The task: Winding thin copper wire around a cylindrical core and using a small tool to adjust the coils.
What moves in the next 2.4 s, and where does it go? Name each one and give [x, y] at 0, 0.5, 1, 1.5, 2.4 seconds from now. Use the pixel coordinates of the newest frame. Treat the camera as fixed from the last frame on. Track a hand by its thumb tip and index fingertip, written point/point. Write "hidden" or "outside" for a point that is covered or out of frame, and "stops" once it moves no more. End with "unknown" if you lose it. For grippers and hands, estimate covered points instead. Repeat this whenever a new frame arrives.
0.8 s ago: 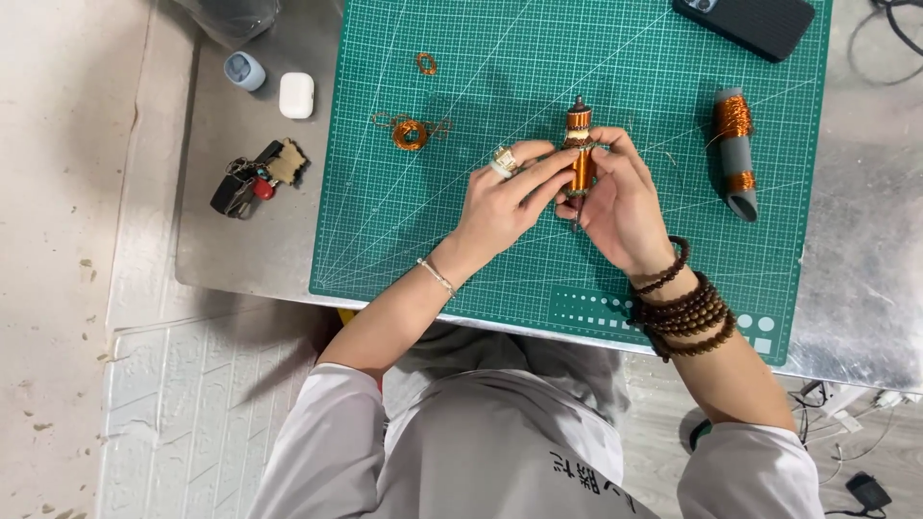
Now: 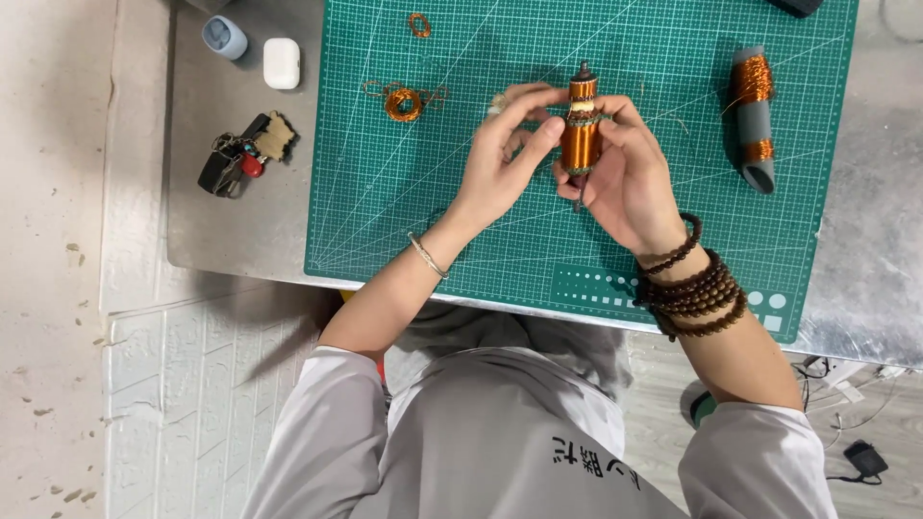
copper-wound motor armature: [581, 133] [571, 135] [564, 141] stops
left hand: [559, 127]/[567, 98] [552, 131]/[568, 101] [550, 146]/[569, 112] stops
right hand: [599, 121]/[584, 118] [593, 131]/[581, 113] [588, 135]/[576, 119] [581, 136]/[572, 127] [580, 138]/[571, 128]

